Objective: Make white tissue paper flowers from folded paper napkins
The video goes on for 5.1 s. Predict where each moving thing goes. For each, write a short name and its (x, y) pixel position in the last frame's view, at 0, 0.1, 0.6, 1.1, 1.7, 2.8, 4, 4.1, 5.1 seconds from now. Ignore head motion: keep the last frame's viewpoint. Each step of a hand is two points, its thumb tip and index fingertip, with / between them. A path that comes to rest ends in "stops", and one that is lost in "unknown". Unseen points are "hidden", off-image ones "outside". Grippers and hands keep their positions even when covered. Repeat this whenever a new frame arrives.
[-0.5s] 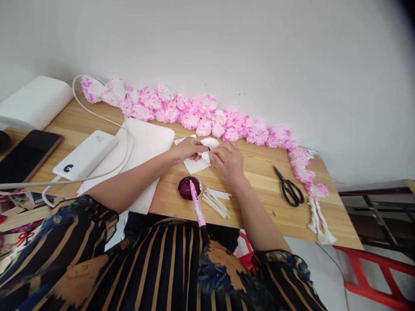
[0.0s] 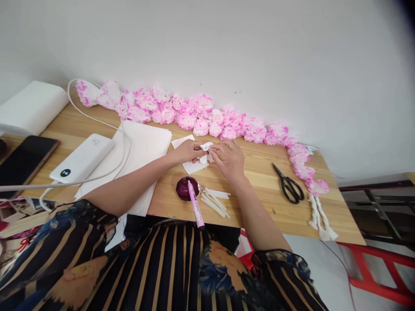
right hand: (211, 149)/(210, 149) (212, 148)/(210, 150) (212, 148)/(211, 151) (209, 151)/(208, 150) (213, 150)/(206, 146) (227, 144)/(221, 140) (222, 144)/(219, 142) (223, 144)/(220, 144) (216, 147)/(215, 147)

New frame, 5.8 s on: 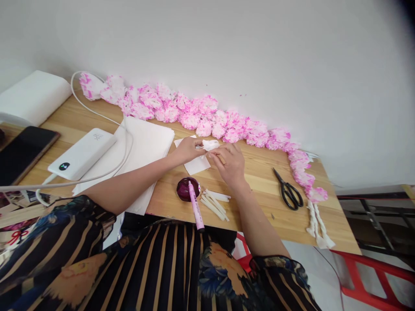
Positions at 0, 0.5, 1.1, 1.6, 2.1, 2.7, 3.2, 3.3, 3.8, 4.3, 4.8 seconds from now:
left hand: (205, 150)/(205, 152) (209, 146)/(204, 150) (208, 146)/(203, 151) (211, 142)/(205, 149) (214, 143)/(205, 150) (215, 146)/(205, 151) (211, 147)/(201, 151) (209, 147)/(202, 151) (207, 150)/(205, 151) (206, 152)/(203, 153) (204, 148)/(205, 148)
right hand: (213, 152)/(211, 153) (220, 148)/(219, 147) (215, 150)/(214, 151) (219, 148)/(219, 148) (212, 150)/(212, 153) (222, 147)/(221, 148) (223, 149)/(220, 151) (224, 148)/(222, 149) (218, 149)/(216, 151) (211, 153)/(211, 147) (214, 151)/(212, 152)

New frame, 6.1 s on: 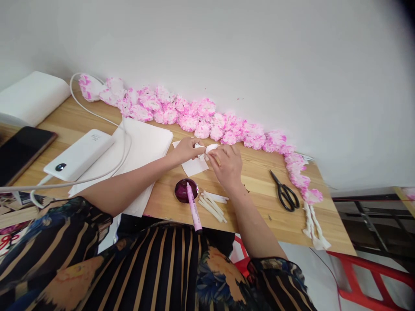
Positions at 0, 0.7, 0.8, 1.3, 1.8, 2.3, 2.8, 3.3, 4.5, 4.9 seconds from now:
white tissue paper flower: (209, 150) (211, 149) (211, 150) (209, 151) (210, 147) (210, 149) (207, 143) (207, 142) (219, 146) (217, 147)
left hand: (205, 150)/(203, 152) (207, 151)/(203, 153) (206, 152)/(203, 153) (206, 151)/(203, 151) (208, 148)/(203, 150) (210, 153)/(207, 154) (211, 148)/(204, 150) (213, 147)/(205, 150) (212, 142)/(205, 154) (209, 152)/(203, 156)
right hand: (209, 153)/(209, 155) (214, 152)/(216, 147) (213, 152)/(216, 147) (211, 153)/(211, 155) (224, 149)/(222, 145) (218, 150)/(217, 151) (225, 148)/(222, 145) (216, 150)/(217, 148) (219, 147)/(228, 133) (218, 147)/(226, 134)

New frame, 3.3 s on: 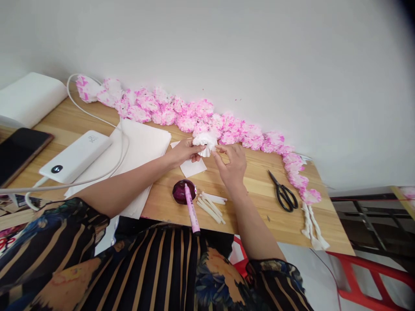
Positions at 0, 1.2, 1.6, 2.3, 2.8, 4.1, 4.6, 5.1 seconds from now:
white tissue paper flower: (205, 143) (217, 147) (216, 147) (217, 147) (208, 149) stops
right hand: (214, 151)/(215, 149) (217, 147)/(226, 134) (216, 148)/(224, 135) (217, 147)/(222, 137) (215, 150)/(213, 147) (209, 153)/(208, 148) stops

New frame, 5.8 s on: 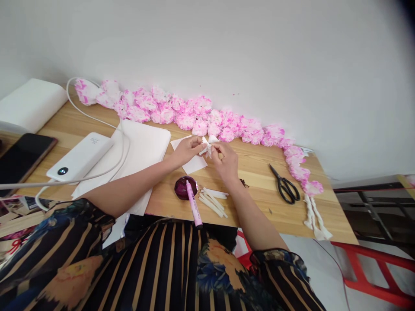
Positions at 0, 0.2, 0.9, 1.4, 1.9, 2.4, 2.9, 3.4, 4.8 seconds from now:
right hand: (213, 148)/(209, 150) (214, 147)/(210, 149) (212, 148)/(207, 149) (213, 146)/(210, 148) (211, 147)/(207, 150) (214, 145)/(210, 145) (212, 146)/(208, 149) (216, 142)/(216, 154) (218, 140)/(214, 150)

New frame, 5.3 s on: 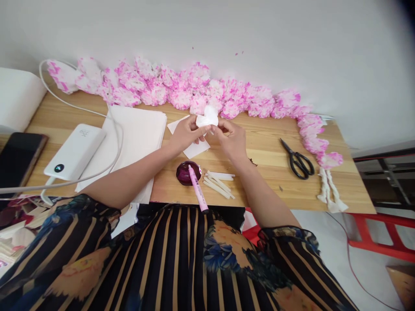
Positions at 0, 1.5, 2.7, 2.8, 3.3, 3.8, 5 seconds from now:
left hand: (214, 124)/(205, 126) (200, 125)/(202, 126) (206, 127)/(205, 129) stops

